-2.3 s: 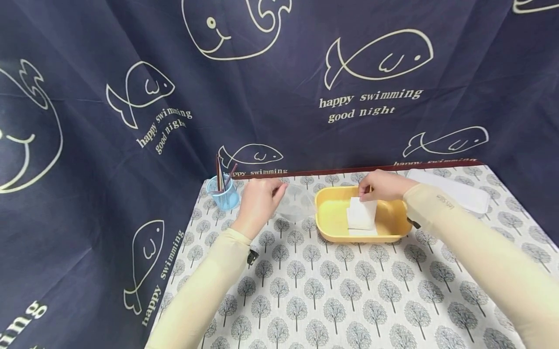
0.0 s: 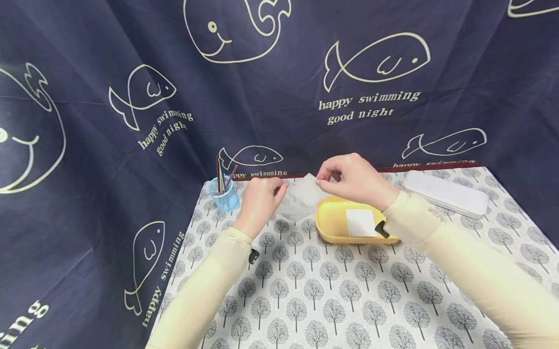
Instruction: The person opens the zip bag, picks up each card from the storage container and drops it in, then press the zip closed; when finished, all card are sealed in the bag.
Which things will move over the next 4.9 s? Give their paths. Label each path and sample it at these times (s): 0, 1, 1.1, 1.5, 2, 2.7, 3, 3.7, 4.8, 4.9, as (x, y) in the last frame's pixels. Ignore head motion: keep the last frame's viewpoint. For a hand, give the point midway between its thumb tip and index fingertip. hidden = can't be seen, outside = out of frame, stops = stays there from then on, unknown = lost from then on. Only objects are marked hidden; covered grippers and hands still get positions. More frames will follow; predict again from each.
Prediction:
white square card: (308, 191) (293, 203) (293, 203) (291, 205) (291, 205) hidden hidden hidden hidden hidden
right hand: (325, 183) (303, 198) (303, 198) (300, 202) (299, 202) (319, 193) (331, 192) (362, 203) (363, 218) (363, 218)

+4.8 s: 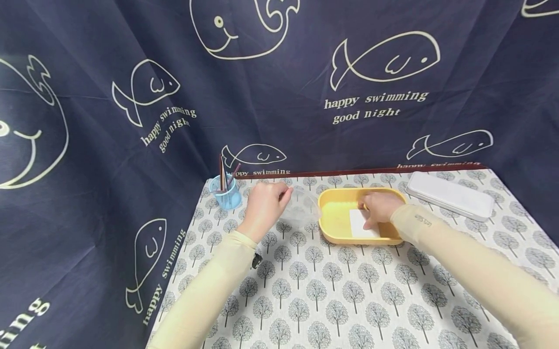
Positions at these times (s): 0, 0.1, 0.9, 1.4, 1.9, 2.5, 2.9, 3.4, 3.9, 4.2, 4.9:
white square card: (362, 224) (362, 224) (368, 226) (367, 225) (369, 223) (369, 221) (360, 216) (356, 195) (347, 188) (337, 196) (316, 208)
right hand: (367, 219) (367, 219) (372, 222) (374, 216) (371, 212) (367, 206) (359, 198) (357, 179) (346, 172) (335, 180) (321, 196)

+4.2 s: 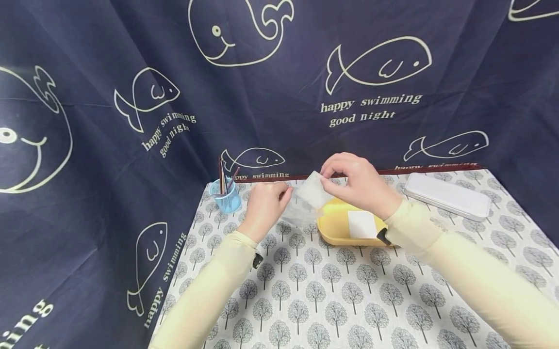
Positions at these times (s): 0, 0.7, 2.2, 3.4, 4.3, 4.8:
white square card: (314, 191) (302, 204) (293, 206) hidden hidden hidden
right hand: (330, 181) (317, 197) (304, 200) (354, 202) (364, 222) (366, 221)

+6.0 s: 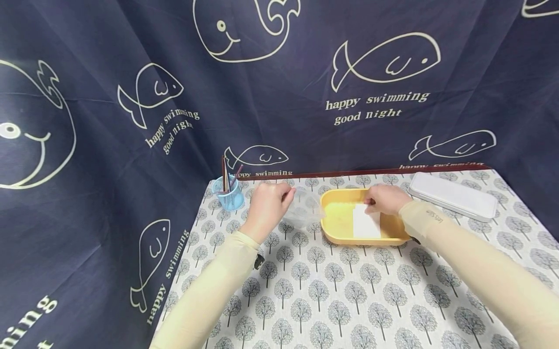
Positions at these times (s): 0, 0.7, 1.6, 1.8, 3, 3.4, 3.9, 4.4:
white square card: (366, 220) (367, 219) (352, 188) (347, 179) (311, 205) (306, 207) (304, 208) (301, 207)
right hand: (374, 212) (372, 209) (364, 180) (362, 174) (327, 200) (322, 205) (318, 206) (315, 210)

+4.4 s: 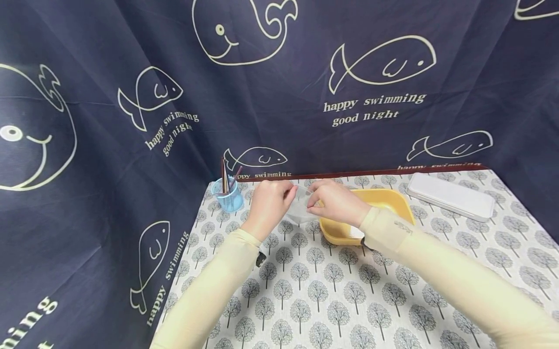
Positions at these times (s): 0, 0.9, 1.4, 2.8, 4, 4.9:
right hand: (313, 211) (313, 203) (327, 183) (370, 211) (374, 219) (370, 223)

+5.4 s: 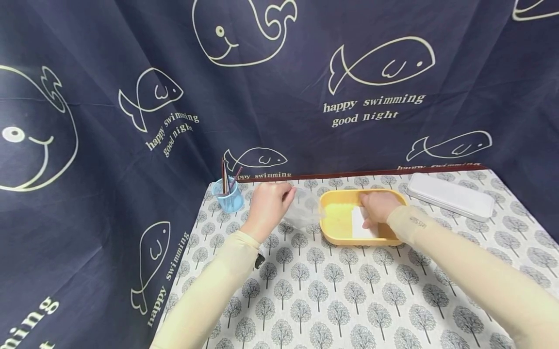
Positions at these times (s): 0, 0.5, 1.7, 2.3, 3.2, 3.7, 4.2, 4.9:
white square card: (362, 223) (365, 219) (345, 168) (321, 183) (307, 203) (304, 206) (302, 207) (297, 204)
right hand: (368, 214) (374, 209) (369, 167) (348, 180) (325, 197) (322, 202) (314, 206) (309, 207)

